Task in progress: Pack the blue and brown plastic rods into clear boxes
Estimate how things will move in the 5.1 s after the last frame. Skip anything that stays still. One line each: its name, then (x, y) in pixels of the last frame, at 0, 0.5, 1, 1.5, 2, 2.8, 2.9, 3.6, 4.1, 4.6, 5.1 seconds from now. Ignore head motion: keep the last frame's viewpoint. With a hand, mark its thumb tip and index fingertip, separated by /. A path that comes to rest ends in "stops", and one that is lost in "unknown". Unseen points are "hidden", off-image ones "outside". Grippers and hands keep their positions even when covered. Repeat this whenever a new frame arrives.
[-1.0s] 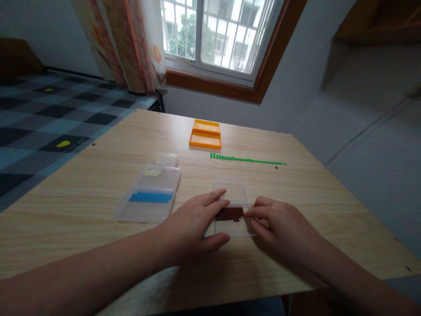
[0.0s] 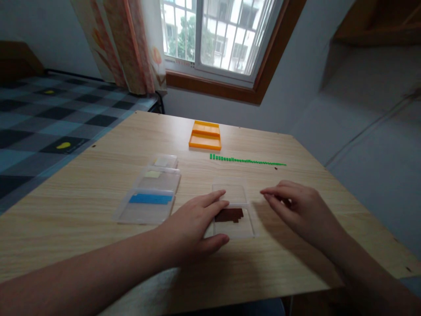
small brown plastic rod: (276, 169) (276, 169) (273, 169) (243, 219) (245, 228) (243, 220) (242, 220) (242, 221) (242, 219) hidden hidden
right hand: (268, 194)/(260, 197) (281, 168)/(277, 167) (274, 170)/(273, 171) (249, 223)/(244, 228) (256, 226)/(245, 232) (256, 223)/(246, 227) (256, 224)/(248, 229) (254, 226)/(251, 234) (253, 225)/(250, 232) (261, 184)/(253, 170) (244, 186)/(238, 171)

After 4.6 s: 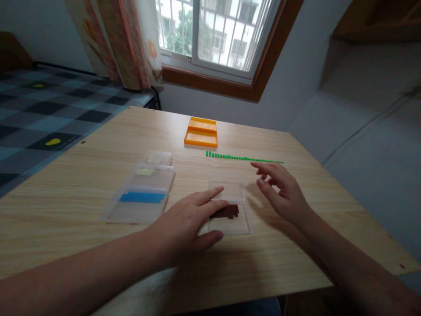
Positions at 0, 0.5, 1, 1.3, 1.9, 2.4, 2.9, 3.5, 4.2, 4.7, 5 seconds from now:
clear plastic box with brown rods: (228, 211) (227, 206) (228, 204) (228, 207) (224, 207) (224, 206) (223, 205) (224, 206) (230, 221) (232, 222) (227, 215)
left hand: (214, 233)/(230, 205) (212, 222)/(226, 187) (212, 218)/(218, 171) (212, 217)/(224, 183) (212, 219)/(219, 210) (213, 219)/(218, 211) (213, 218)/(217, 211) (211, 219)/(218, 208) (220, 242)/(225, 208) (218, 245)/(226, 210) (215, 237)/(225, 203)
right hand: (257, 183)/(249, 168) (240, 184)/(234, 169) (244, 185)/(238, 176) (246, 202)/(241, 196) (235, 223)/(235, 223) (234, 223)/(237, 225) (233, 223)/(236, 224) (236, 233)/(234, 203) (248, 232)/(244, 202) (249, 238)/(245, 204) (241, 231)/(237, 201)

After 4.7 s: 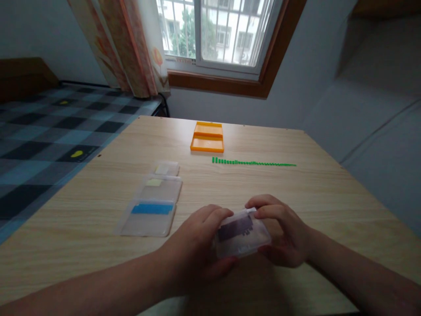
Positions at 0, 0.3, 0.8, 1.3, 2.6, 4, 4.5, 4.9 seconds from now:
clear plastic box with brown rods: (241, 233) (237, 225) (231, 218) (178, 181) (119, 185) (124, 189) stops
orange hinged plastic box: (207, 138) (207, 138) (207, 138) (207, 138) (207, 138) (207, 138) (212, 134) (215, 130)
left hand: (227, 257)/(235, 222) (225, 247)/(234, 213) (218, 239)/(234, 213) (163, 197)/(177, 173) (98, 200)/(123, 172) (92, 175)/(105, 162) (97, 165)/(102, 161) (96, 164)/(101, 161)
right hand: (260, 252)/(254, 218) (251, 243)/(246, 213) (254, 240)/(247, 193) (251, 212)/(249, 181) (247, 203)/(242, 185) unknown

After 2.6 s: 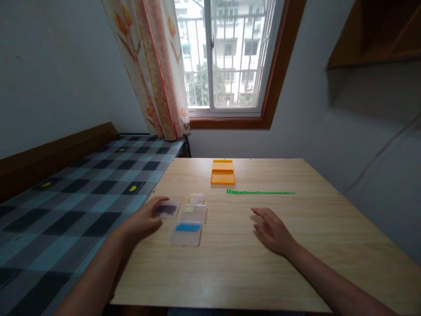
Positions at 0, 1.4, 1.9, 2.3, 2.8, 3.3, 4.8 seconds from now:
orange hinged plastic box: (223, 173) (223, 173) (226, 170) (229, 168) (232, 164) (269, 221) (245, 235)
left hand: (156, 221)/(169, 201) (154, 204)/(158, 194) (155, 197)/(156, 193) (154, 196)/(155, 193) (153, 196)/(154, 193) (154, 195)/(155, 192) (220, 210)/(219, 205)

